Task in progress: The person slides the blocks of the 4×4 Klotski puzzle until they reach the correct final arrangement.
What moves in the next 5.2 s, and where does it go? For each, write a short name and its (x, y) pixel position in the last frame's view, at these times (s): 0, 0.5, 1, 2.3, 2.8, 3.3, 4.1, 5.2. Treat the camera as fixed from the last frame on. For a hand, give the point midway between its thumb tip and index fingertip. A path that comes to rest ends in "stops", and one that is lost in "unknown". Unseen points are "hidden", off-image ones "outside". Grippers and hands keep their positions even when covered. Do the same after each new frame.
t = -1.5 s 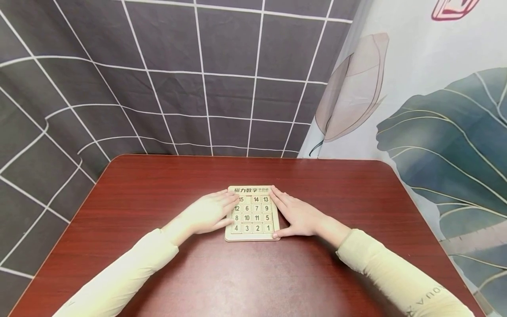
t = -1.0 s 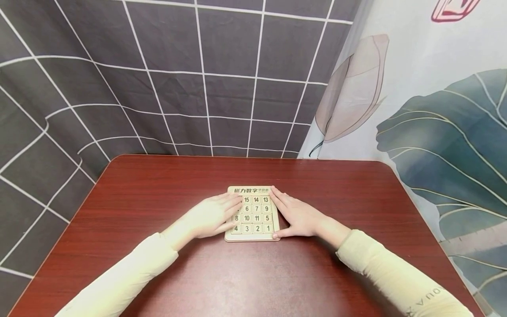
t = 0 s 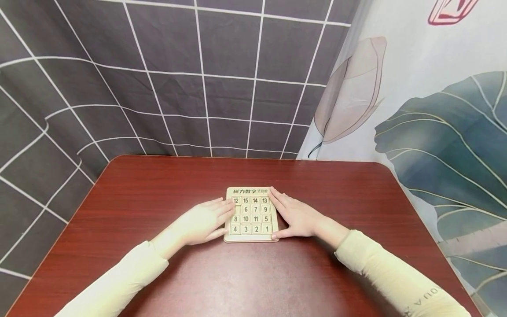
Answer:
wooden tile number 4: (235, 230) (235, 230) (235, 230) (236, 219) stops
wooden tile number 3: (246, 230) (246, 230) (246, 230) (246, 230) (245, 230) (235, 229) hidden hidden
left hand: (235, 221) (234, 229) (233, 226) (236, 235) (245, 244) (235, 244) (249, 243) (263, 244)

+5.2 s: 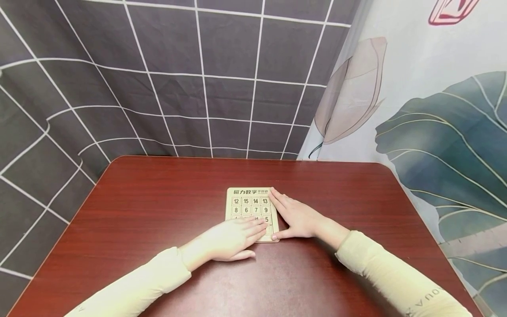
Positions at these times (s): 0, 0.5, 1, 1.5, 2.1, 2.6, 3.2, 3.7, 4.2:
wooden tile number 5: (267, 219) (267, 219) (267, 220) (267, 229) stops
left hand: (264, 244) (258, 243) (267, 236) (266, 241) (264, 225) (264, 226) (265, 215) (262, 218) (258, 214)

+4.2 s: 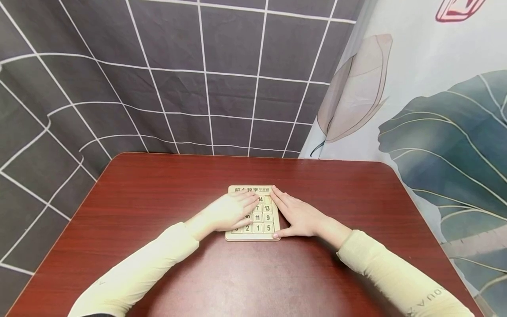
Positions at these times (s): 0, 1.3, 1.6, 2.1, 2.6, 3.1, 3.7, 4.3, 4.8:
left hand: (259, 212) (254, 211) (252, 211) (236, 212) (246, 212) (234, 221) (235, 216) (234, 230) (234, 226)

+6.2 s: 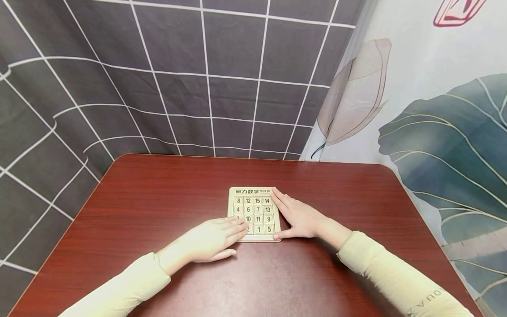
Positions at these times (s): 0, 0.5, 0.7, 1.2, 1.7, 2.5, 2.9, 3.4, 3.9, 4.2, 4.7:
wooden tile number 1: (259, 230) (259, 230) (259, 230) (257, 229) (249, 229) hidden hidden hidden hidden hidden hidden
wooden tile number 5: (269, 230) (269, 230) (269, 230) (269, 230) (269, 230) (262, 229) hidden hidden hidden (259, 229) (259, 229)
left hand: (244, 243) (235, 244) (240, 244) (255, 244) (248, 243) (259, 243) (262, 240) (269, 239) (269, 238) (268, 227) (269, 237)

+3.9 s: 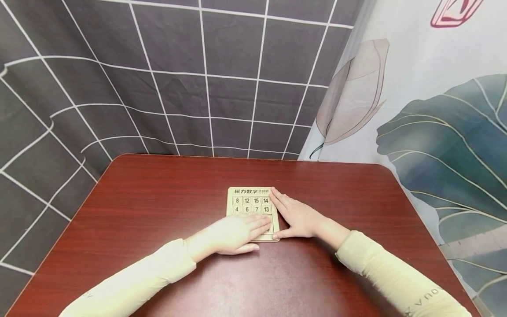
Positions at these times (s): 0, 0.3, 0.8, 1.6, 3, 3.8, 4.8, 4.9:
left hand: (268, 237) (267, 227) (267, 237) (265, 213) (262, 213) (253, 213) (235, 211) (238, 211)

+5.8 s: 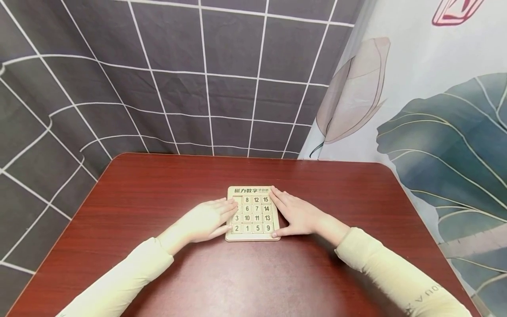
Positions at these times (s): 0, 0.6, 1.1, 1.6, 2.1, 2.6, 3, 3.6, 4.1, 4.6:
left hand: (237, 219) (238, 212) (235, 224) (234, 222) (236, 235) (237, 236) (245, 242) (238, 245) (253, 243) (246, 243)

